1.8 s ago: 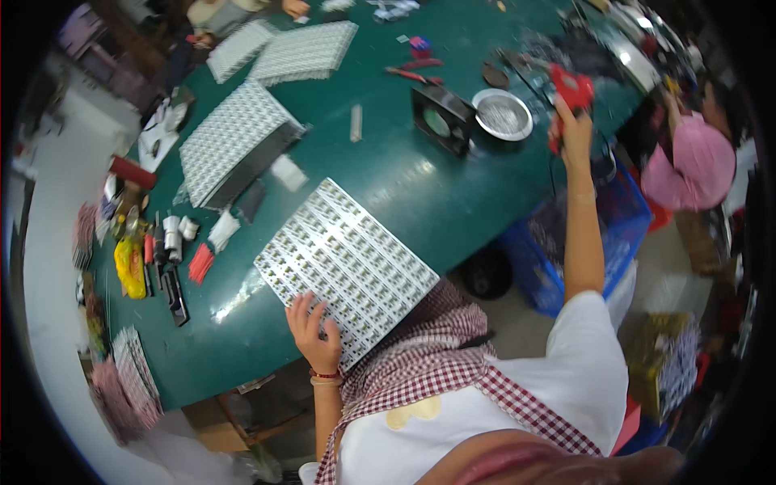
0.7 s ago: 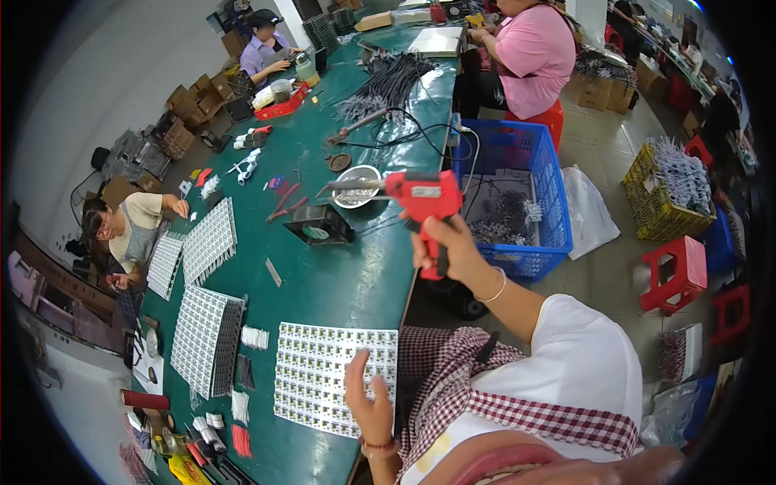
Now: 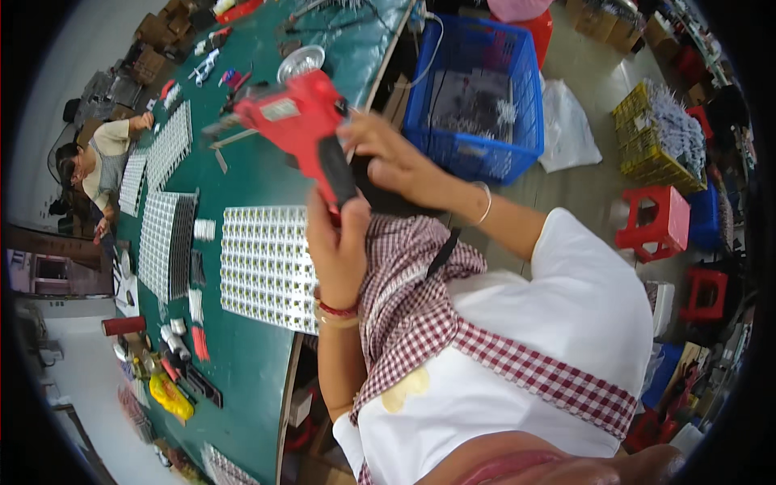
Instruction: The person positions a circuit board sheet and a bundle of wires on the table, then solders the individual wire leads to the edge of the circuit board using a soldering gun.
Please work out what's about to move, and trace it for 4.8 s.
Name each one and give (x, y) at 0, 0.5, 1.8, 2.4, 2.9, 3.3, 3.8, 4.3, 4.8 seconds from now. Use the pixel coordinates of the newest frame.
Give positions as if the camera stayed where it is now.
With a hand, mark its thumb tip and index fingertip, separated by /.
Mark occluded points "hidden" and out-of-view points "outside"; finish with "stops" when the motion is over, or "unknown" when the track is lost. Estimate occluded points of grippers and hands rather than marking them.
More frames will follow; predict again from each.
red soldering gun: (297, 119) (180, 144) (243, 203) (246, 186) (246, 183) (259, 142) (272, 162) (370, 143) (370, 105)
thin silver solder wire: hidden hidden hidden hidden (453, 193) (401, 171) (365, 195) hidden hidden
left hand: (347, 202)/(343, 188) (253, 205)/(250, 188) (297, 239)/(290, 213) (311, 214)/(292, 202) (303, 228)/(290, 206) (313, 203)/(296, 179) (327, 214)/(312, 192) (372, 183)/(361, 166) (338, 266)/(307, 238)
right hand: (370, 165)/(360, 119) (515, 135)/(525, 126) (479, 210)/(479, 207) (445, 210)/(449, 209) (487, 110)/(489, 117) (636, 147)/(637, 144) (583, 215)/(581, 212) (406, 224)/(397, 203) (361, 114)/(341, 118)

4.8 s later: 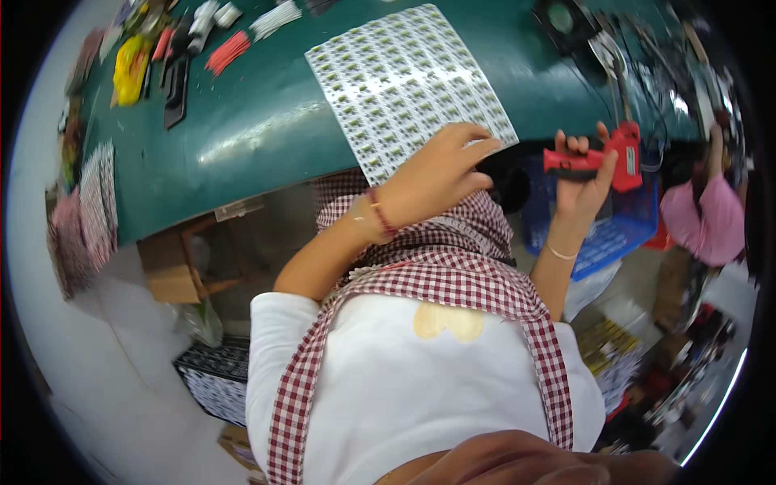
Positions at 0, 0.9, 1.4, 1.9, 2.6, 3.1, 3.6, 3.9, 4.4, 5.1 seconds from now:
red soldering gun: (621, 158) (601, 69) (613, 96) (614, 90) (615, 97) (616, 100) (616, 102) (618, 106) (620, 113) (623, 121)
white circuit board sheet: (410, 92) (411, 109) (403, 117) stops
left hand: (480, 183)/(496, 140) (316, 76)/(312, 58) outside outside (384, 4)/(383, 1) (373, 7)/outside (378, 11)/(382, 5) (380, 3)/outside (374, 4)/(378, 0) outside
right hand: (614, 153)/(596, 125) (615, 87)/(570, 64) (607, 109)/(573, 87) (610, 105)/(577, 82) (609, 112)/(580, 88) unknown

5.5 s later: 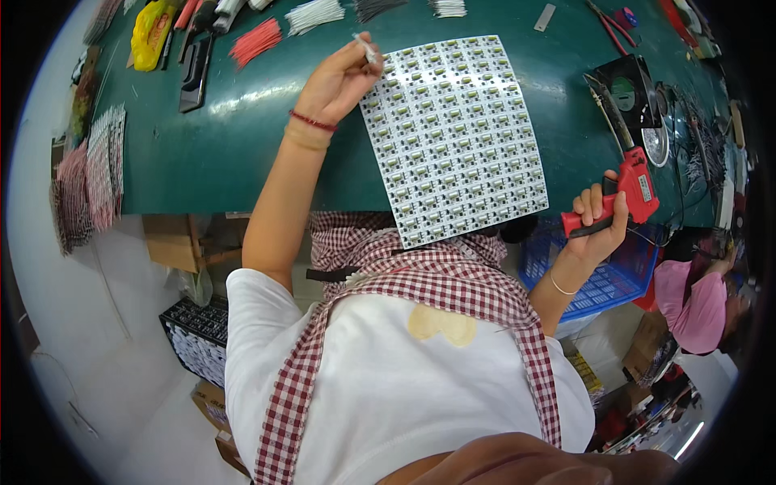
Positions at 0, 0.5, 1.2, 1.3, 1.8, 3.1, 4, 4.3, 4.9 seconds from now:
red soldering gun: (637, 186) (626, 179) (609, 178) (606, 178) (521, 150) (560, 200) (513, 263) (513, 267) (517, 269)
white circuit board sheet: (455, 137) (455, 137) (455, 136) (456, 135) (432, 135) (462, 154) stops
small bunch of white wires: (369, 50) (318, 96) (352, 125) (359, 130) (442, 191) (408, 224) hidden hidden hidden
left hand: (360, 46)/(365, 40) (313, 91)/(323, 85) (350, 124)/(365, 118) (357, 129)/(371, 125) (439, 194)/(446, 195) (406, 221)/(412, 226) (391, 210)/(405, 204) stops
right hand: (624, 195)/(608, 170) (614, 189)/(595, 164) (593, 192)/(573, 164) (591, 192)/(570, 165) (485, 180)/(485, 154) (546, 213)/(530, 186) (489, 280)/(488, 265) (484, 284)/(485, 280) (485, 282)/(489, 275)

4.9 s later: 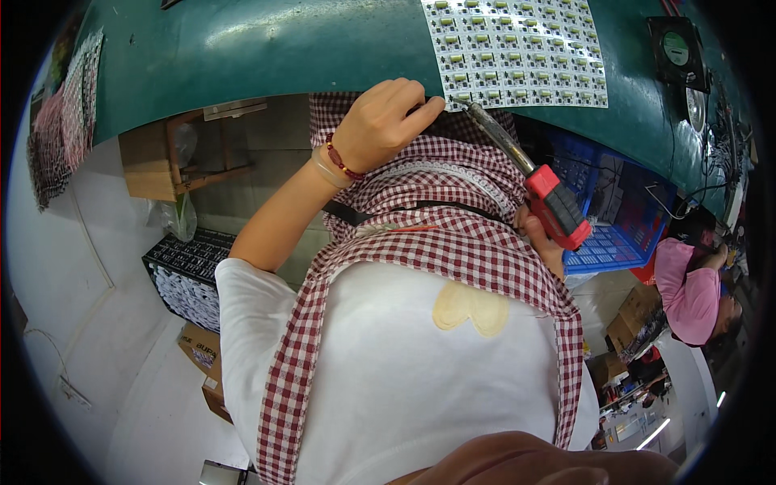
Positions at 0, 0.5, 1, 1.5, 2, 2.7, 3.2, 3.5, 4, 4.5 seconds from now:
left hand: (423, 109)/(439, 101) (423, 109)/(438, 103) (425, 108)/(438, 103) (420, 94)/(436, 88) (420, 93)/(436, 85) (421, 90)/(436, 84) (422, 90)/(435, 84) (420, 94)/(433, 88) (417, 102)/(441, 93) (419, 100)/(440, 95)

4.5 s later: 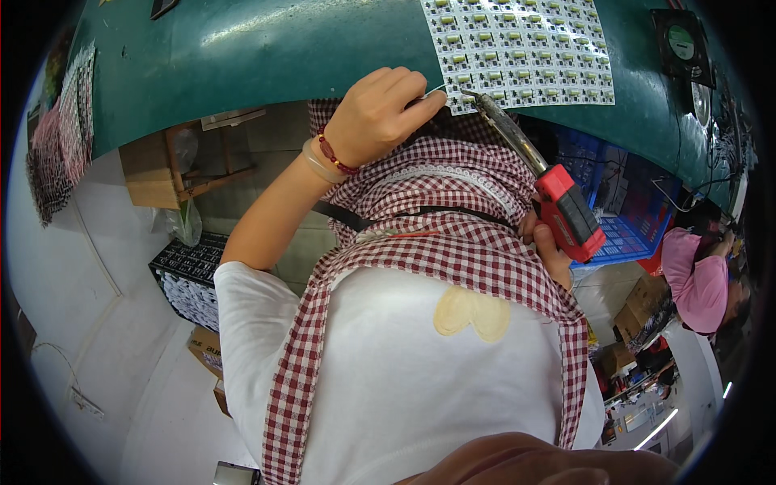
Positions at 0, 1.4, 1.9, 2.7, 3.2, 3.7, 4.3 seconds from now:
red soldering gun: (566, 210) (587, 176) (578, 173) (580, 178) (572, 176) (570, 179) (575, 184)
left hand: (421, 102)/(443, 96) (422, 76)/(430, 73) (417, 76)/(428, 67) (422, 75)/(436, 65) (421, 75)/(434, 67) (416, 77)/(438, 68) (419, 81)/(438, 71)
right hand: (528, 227)/(527, 218) (564, 202)/(557, 167) (551, 199)/(545, 167) (547, 201)/(546, 163) (540, 201)/(542, 167) (531, 199)/(533, 186) (546, 211)/(545, 170)

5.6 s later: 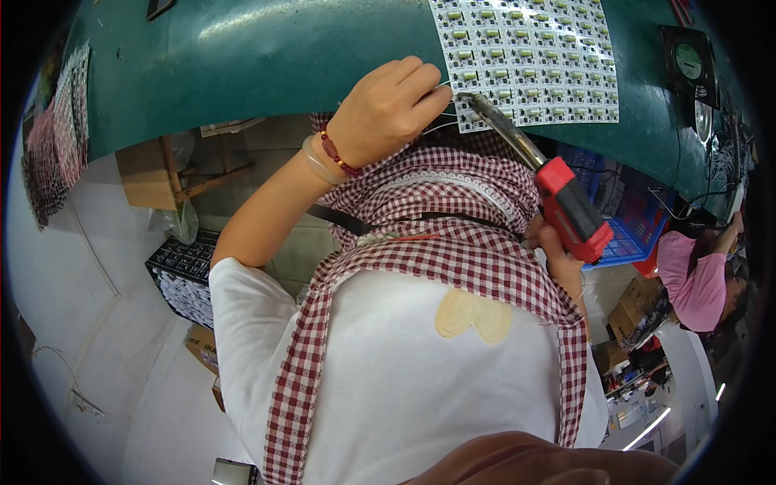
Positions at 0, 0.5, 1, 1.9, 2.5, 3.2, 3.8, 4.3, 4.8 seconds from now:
red soldering gun: (570, 205) (605, 192) (594, 173) (571, 182) (582, 188) (569, 195) (570, 195) (587, 192) (567, 197)
left hand: (427, 100)/(448, 90) (429, 101)/(445, 91) (427, 68)/(429, 63) (426, 77)/(442, 65) (421, 76)/(439, 66) (421, 84)/(446, 76) stops
right hand: (528, 230)/(537, 199) (582, 231)/(568, 178) (573, 207)/(562, 166) (532, 208)/(536, 178) (551, 215)/(552, 173) (531, 220)/(539, 194) (535, 221)/(541, 187) (559, 221)/(554, 179) (530, 224)/(531, 201)

